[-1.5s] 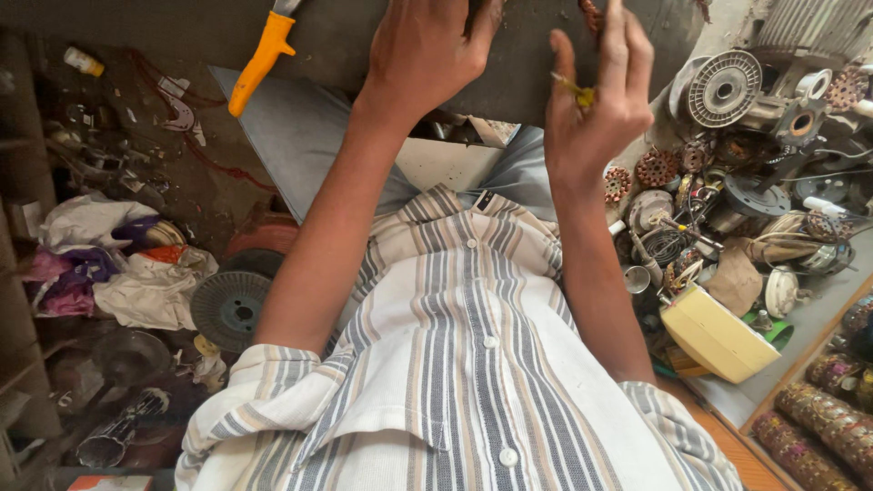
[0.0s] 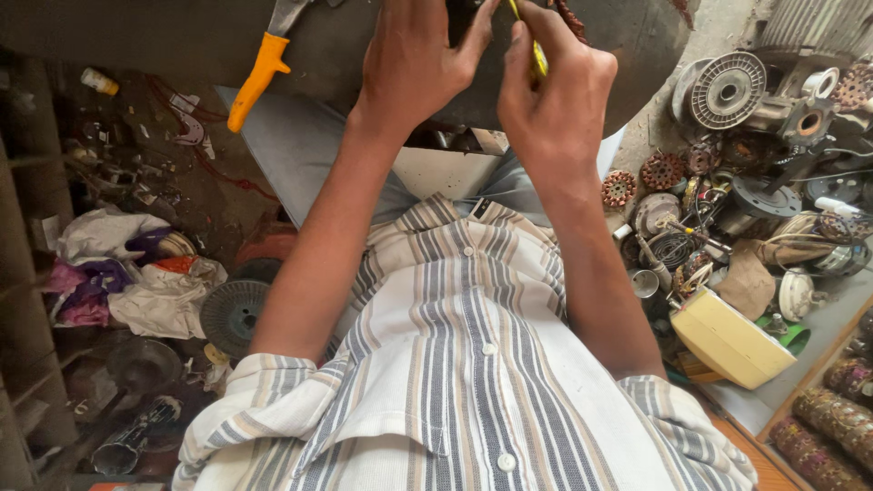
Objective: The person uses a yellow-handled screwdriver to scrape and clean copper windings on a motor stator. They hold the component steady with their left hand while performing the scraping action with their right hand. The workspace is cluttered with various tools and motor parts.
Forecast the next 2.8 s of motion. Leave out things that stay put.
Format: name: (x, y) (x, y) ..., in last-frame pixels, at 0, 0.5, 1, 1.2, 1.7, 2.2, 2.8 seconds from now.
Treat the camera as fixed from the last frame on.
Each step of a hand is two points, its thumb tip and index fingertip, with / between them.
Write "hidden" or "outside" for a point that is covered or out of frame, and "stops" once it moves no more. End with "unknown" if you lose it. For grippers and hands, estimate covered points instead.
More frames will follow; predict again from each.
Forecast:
yellow-handled screwdriver: (533, 49) (527, 27) (520, 5) (526, 5) outside (593, 12) outside
right hand: (519, 28)/(516, 0) (513, 11)/(509, 4) (519, 28)/outside (533, 23)/outside outside outside outside

